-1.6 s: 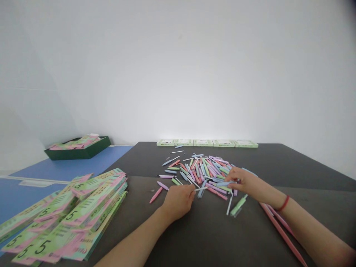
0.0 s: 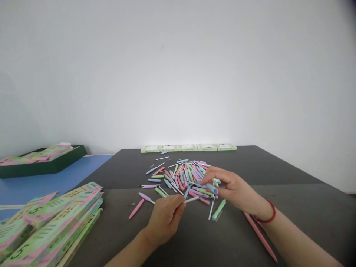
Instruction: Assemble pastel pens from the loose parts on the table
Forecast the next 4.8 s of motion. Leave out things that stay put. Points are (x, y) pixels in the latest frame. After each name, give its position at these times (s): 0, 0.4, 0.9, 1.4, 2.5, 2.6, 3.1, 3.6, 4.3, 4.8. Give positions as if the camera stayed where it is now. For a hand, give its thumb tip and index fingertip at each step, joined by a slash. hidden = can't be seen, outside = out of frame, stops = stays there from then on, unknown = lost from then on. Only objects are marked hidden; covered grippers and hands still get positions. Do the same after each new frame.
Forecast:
light blue pen grip section: (210, 188) (207, 180) (210, 186) (210, 190) hidden hidden hidden hidden hidden hidden
white ink refill: (191, 200) (195, 197) (188, 194) (186, 195) (196, 191) (200, 191) (198, 206) stops
white ink refill: (211, 209) (211, 209) (211, 209) (211, 209) (211, 209) (211, 209) (211, 209) (211, 209) (210, 213) (205, 190)
left hand: (184, 204)/(182, 213) (183, 203)/(180, 212) (180, 199)/(178, 208) (180, 199)/(179, 208) (178, 200)/(177, 204) (177, 199)/(177, 204) (182, 203)/(181, 207) (182, 202)/(182, 206) (182, 205)/(183, 208) (190, 213)/(191, 213)
right hand: (208, 188)/(201, 186) (206, 186)/(201, 183) (200, 193)/(198, 191) (199, 192)/(198, 192) (206, 188)/(207, 192) (209, 187)/(210, 191) (206, 195)/(205, 195) (209, 204)/(209, 205) (213, 208)/(212, 209) (203, 191)/(204, 194)

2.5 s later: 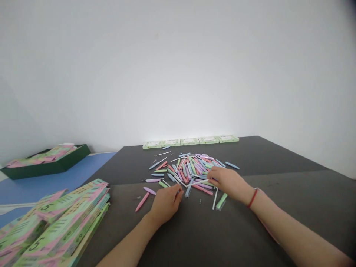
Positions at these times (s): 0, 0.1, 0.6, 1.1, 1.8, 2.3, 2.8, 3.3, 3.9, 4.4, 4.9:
light blue pen barrel: hidden hidden (182, 195) (183, 193) (183, 195) hidden hidden hidden (191, 192) (191, 191) (190, 189)
white ink refill: (198, 182) (202, 182) (200, 196) stops
white ink refill: (215, 199) (215, 199) (215, 199) (215, 199) (213, 203) (207, 181) (209, 182) (216, 175) (217, 175) (212, 181) (211, 181)
left hand: (181, 192)/(181, 196) (180, 191)/(180, 196) (186, 195)/(185, 198) (186, 194)/(185, 198) (186, 196)/(186, 199) (194, 204)/(195, 204) (198, 205)/(198, 204) (198, 202)/(198, 202) (196, 194)/(197, 195) (195, 194)/(196, 194) (189, 194)/(194, 192)
right hand: (208, 180)/(210, 183) (211, 179)/(212, 182) (208, 186)/(208, 187) (212, 194)/(212, 196) (216, 198)/(215, 199) (205, 182)/(206, 185) (206, 181)/(207, 185) (212, 174)/(213, 179) (215, 174)/(212, 177) (207, 182)/(206, 184) (209, 181)/(207, 185)

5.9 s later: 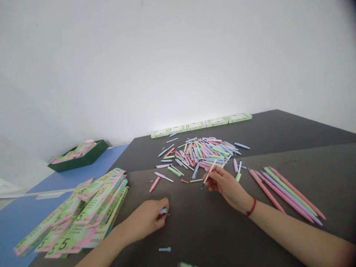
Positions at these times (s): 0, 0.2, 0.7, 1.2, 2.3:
light blue pen barrel: (163, 211) (163, 212) (170, 189) (177, 170) (188, 181)
white ink refill: (209, 172) (210, 173) (208, 175) (202, 184) (200, 183)
small blue pen plunger: (165, 249) (165, 249) (165, 249) (165, 249) (186, 172)
left hand: (161, 216)/(164, 216) (161, 221)/(165, 221) (186, 217)/(188, 218) (182, 170)/(180, 172) (192, 181)/(192, 181)
right hand: (207, 173)/(209, 174) (208, 172)/(210, 174) (207, 175)/(207, 176) (209, 187)/(208, 186) (199, 175)/(196, 177)

